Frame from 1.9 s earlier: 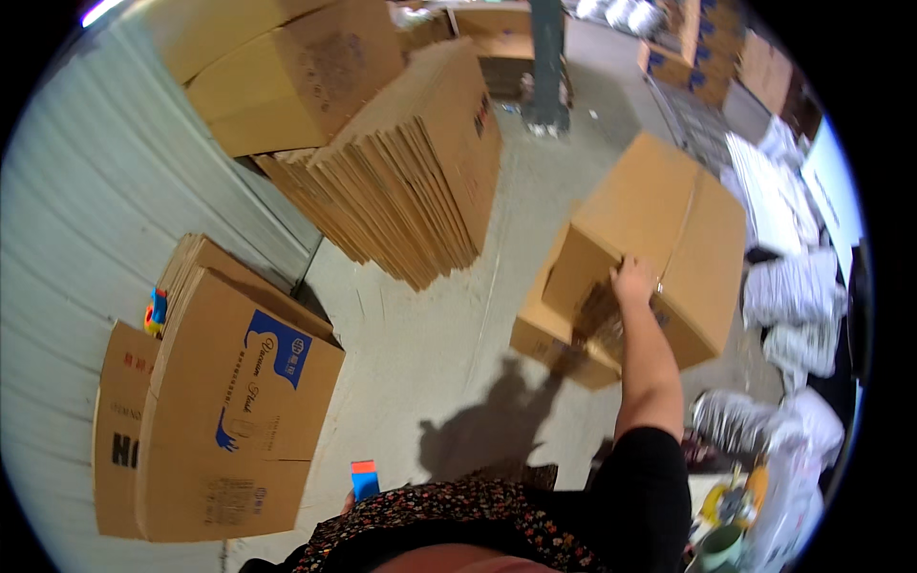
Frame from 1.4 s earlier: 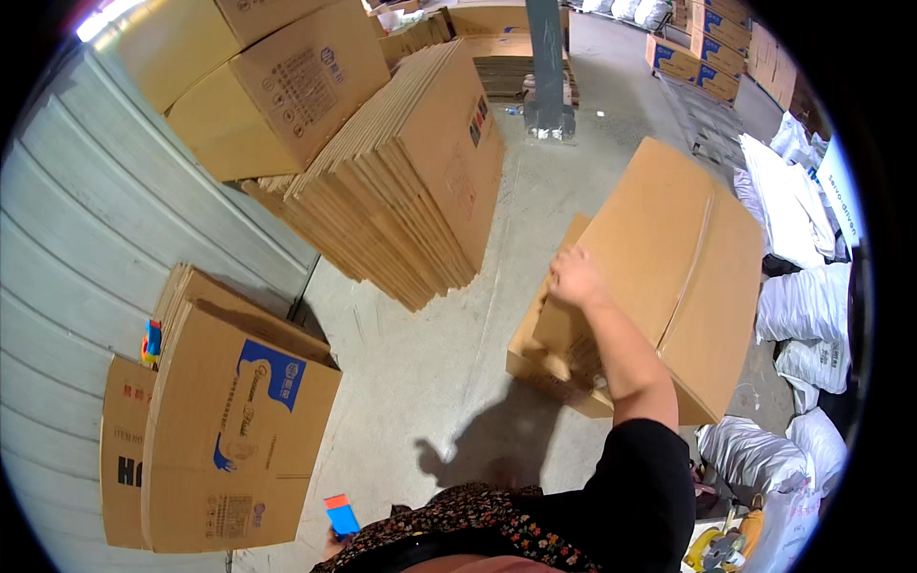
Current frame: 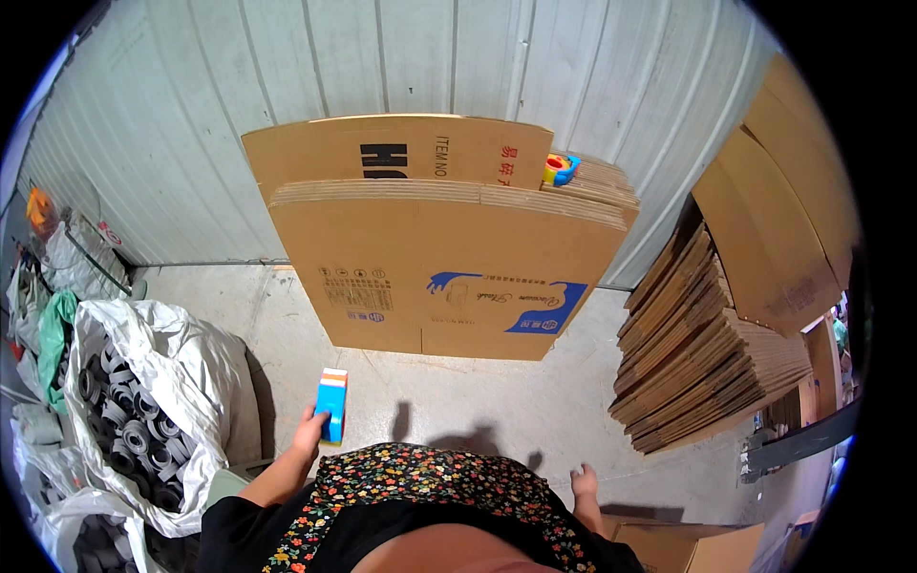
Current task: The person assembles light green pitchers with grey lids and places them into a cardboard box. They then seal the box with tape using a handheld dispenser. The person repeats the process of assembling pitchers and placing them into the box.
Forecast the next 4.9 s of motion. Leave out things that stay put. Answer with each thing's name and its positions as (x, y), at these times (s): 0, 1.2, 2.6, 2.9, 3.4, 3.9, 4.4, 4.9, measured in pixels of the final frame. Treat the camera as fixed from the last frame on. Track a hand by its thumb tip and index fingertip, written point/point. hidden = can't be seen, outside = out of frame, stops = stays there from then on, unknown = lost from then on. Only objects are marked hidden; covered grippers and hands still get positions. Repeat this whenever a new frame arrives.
blue tape dispenser: (331, 405) (392, 219) (555, 316) (504, 446) (686, 498) (541, 466) (492, 457) (467, 552)
Vacuum Flask cardboard box: (444, 279) (479, 292) (525, 464) (505, 482) (492, 487) (471, 472) (477, 461) (483, 477)
left hand: (328, 414)/(325, 403) (378, 220)/(388, 206) (540, 332)/(546, 317) (506, 440)/(508, 430) (665, 489)/(680, 481) (548, 462)/(547, 457) (500, 450)/(502, 450) (475, 552)/(481, 544)
right hand: (574, 471)/(584, 465) (381, 267)/(390, 269) outside (443, 511)/(459, 523) (407, 519)/(414, 514) (477, 536)/(488, 546) (488, 505)/(484, 494) outside

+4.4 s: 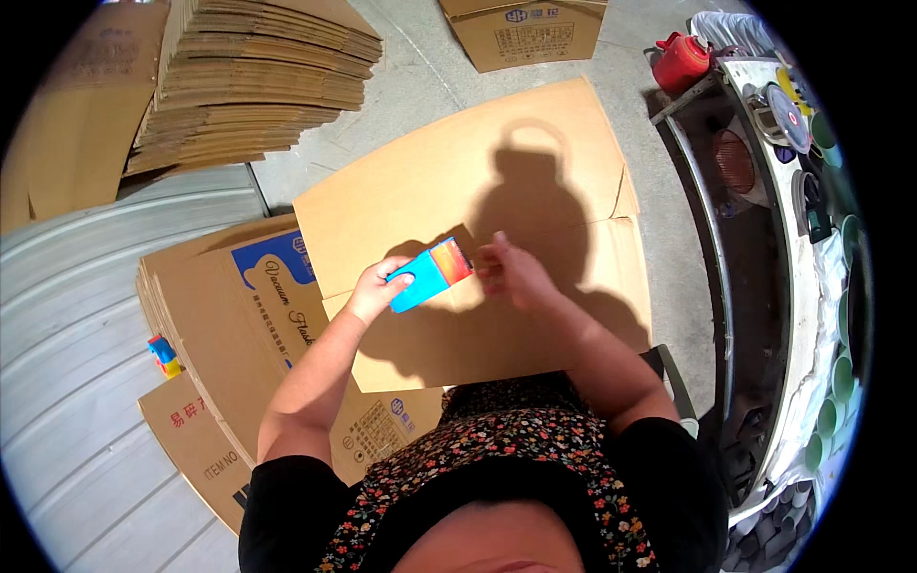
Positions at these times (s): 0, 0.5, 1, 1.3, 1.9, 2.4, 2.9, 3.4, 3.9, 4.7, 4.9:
blue tape dispenser: (428, 275) (607, 227) (575, 234) (371, 289) (324, 342) (293, 439) (382, 458) (475, 499) (733, 485) (812, 296) (814, 301)
Vacuum Flask cardboard box: (473, 244) (491, 233) (475, 256) (498, 248) (516, 265) (470, 210) (548, 282) stops
left hand: (411, 277)/(414, 266) (568, 224)/(553, 215) (587, 232)/(568, 226) (415, 280)/(415, 265) (369, 324)/(364, 326) (333, 398)/(330, 390) (373, 432)/(368, 418) (448, 431)/(450, 406) (696, 401)/(697, 371) (791, 269)/(790, 251) (779, 272)/(780, 267)
right hand: (493, 243)/(484, 251) (639, 214)/(640, 221) (631, 200)/(618, 210) (640, 188)/(646, 201) (684, 248)/(680, 245) (778, 312)/(754, 282) (575, 436)/(579, 428) (617, 446)/(617, 444) (681, 449)/(675, 448) (698, 435)/(694, 428) (700, 429)/(694, 421)

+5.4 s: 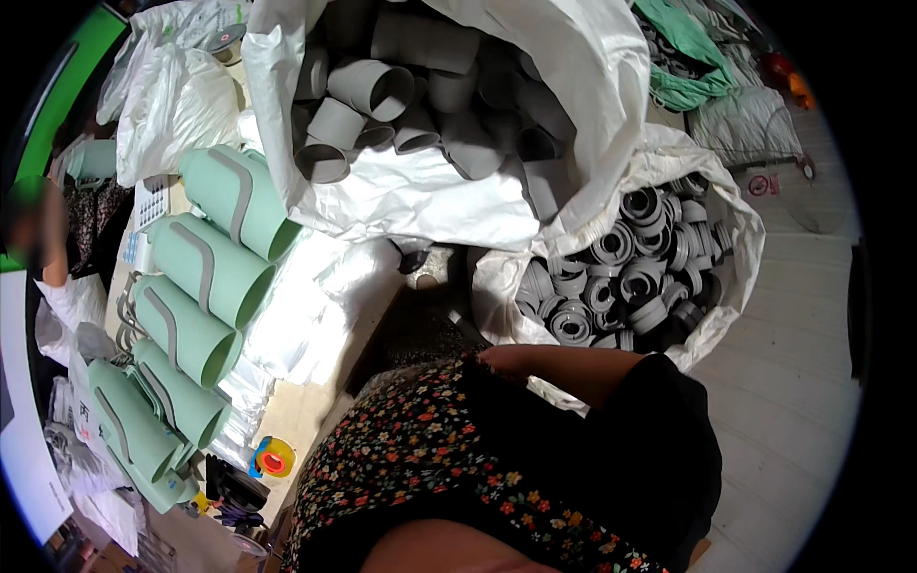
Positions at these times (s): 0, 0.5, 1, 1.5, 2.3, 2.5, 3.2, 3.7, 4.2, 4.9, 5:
Vacuum Flask cardboard box: (437, 571) (437, 571) (437, 571) (437, 571) (437, 571) (437, 571) (437, 571) (437, 571) (409, 552) (365, 510) (365, 510)
left hand: (342, 450)/(340, 446) (375, 413)/(372, 412) (401, 389)/(403, 390) (355, 422)/(359, 424) (314, 400)/(316, 397) (363, 409)/(366, 406) (379, 375)/(380, 370) (380, 387)/(379, 384) (371, 516)/(361, 526) (365, 483)/(368, 481) (363, 480)/(366, 478)
right hand: (472, 367)/(472, 372) (517, 328)/(519, 336) (560, 282)/(558, 284) (618, 161)/(608, 159) (654, 249)/(648, 244) (627, 264)/(621, 247) (604, 287)/(612, 279) (485, 298)/(480, 290) (435, 325)/(426, 319) (434, 237)/(432, 228) (438, 216)/(437, 205)

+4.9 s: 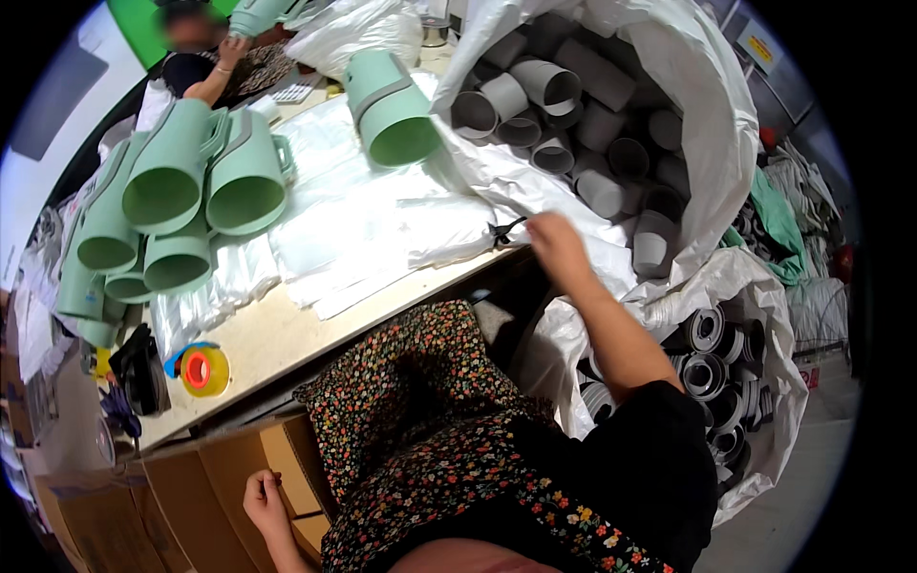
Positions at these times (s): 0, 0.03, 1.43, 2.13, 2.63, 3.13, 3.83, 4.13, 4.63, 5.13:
Vacuum Flask cardboard box: (236, 501) (236, 501) (236, 501) (236, 501) (236, 501) (236, 501) (236, 501) (236, 501) (254, 520) (248, 515)
light green pitcher: (172, 169) (172, 169) (284, 368) (376, 317) (505, 371) (467, 383) (460, 373) (427, 365) (391, 370) (407, 382)
round grey threaded lid: hidden hidden hidden hidden hidden (546, 324) (524, 304) (463, 265) (401, 279) (455, 306)
grey cup-shaped cap: hidden hidden (426, 438) (420, 422) hidden hidden hidden hidden (375, 455) hidden
left hand: (266, 474)/(272, 476) (266, 469)/(272, 471) (172, 354)/(177, 333) (343, 341)/(330, 333) (446, 441)/(452, 395) (423, 410)/(424, 360) (461, 442)/(455, 414) (436, 443)/(427, 408) (278, 435)/(272, 438) (371, 359)/(382, 316)
right hand: (531, 236)/(533, 226) (544, 220)/(549, 208) (459, 435)/(444, 390) (637, 393)/(652, 387) (581, 366)/(582, 339) (577, 381)/(572, 323) (557, 326)/(539, 287) (521, 272)/(500, 251) (483, 223)/(466, 251) (508, 210)/(509, 243)

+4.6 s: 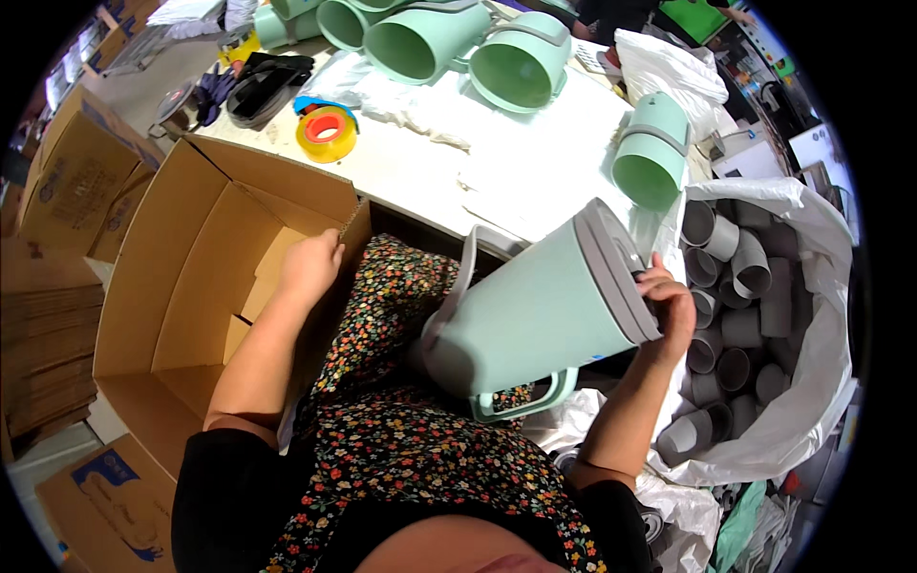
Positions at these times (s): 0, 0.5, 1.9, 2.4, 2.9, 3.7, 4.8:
light green pitcher: (523, 315) (535, 343) (532, 365) (532, 365) (505, 274) (285, 407) hidden
light green pitcher: (652, 150) (652, 150) (652, 150) (652, 150) (652, 150) hidden (687, 171)
round grey threaded lid: (619, 272) (631, 329) (640, 370) (640, 370) (569, 183) (287, 356) hidden
clear plastic bag: (537, 172) (537, 172) (549, 181) (627, 271) (490, 283) (288, 416) hidden
left hand: (340, 255)/(330, 252) (534, 292)/(559, 274) (570, 258)/(564, 234) (571, 297)/(572, 293) (419, 350)/(428, 324) (268, 376)/(265, 371) (277, 281)/(280, 271)
right hand: (687, 304)/(655, 305) (709, 316)/(687, 333) (595, 235)/(591, 238) (672, 385)/(658, 382) (476, 404)/(473, 397) (454, 382)/(445, 370) (687, 178)/(683, 169)

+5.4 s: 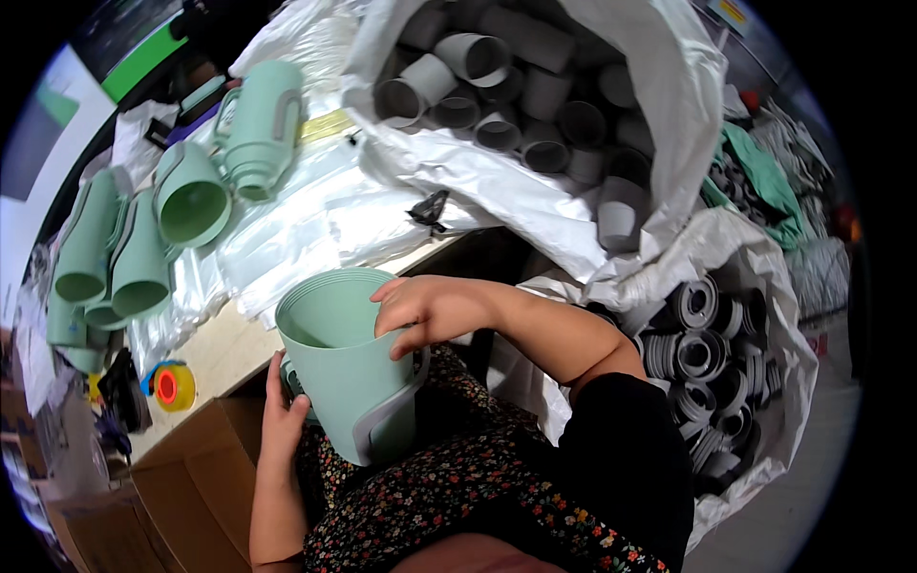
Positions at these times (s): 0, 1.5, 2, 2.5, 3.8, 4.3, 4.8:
light green pitcher: (351, 361) (363, 336) (355, 342) (354, 341) (308, 404) (364, 383) (394, 381)
round grey threaded lid: hidden hidden hidden hidden (409, 293) (402, 290) (459, 282)
grey cup-shaped cap: hidden hidden (354, 455) (355, 453) hidden (336, 459) (346, 459)
left hand: (284, 395)/(260, 360) (298, 377)/(298, 359) (311, 381)/(311, 368) (304, 383)/(305, 365) (335, 387)/(336, 361) (342, 398)/(335, 377) (353, 399)/(346, 380)
right hand: (405, 352)/(393, 331) (615, 349)/(607, 354) (600, 327)/(592, 330) (598, 321)/(596, 325) (457, 358)/(434, 292) (464, 323)/(433, 256) (473, 151)/(457, 173)

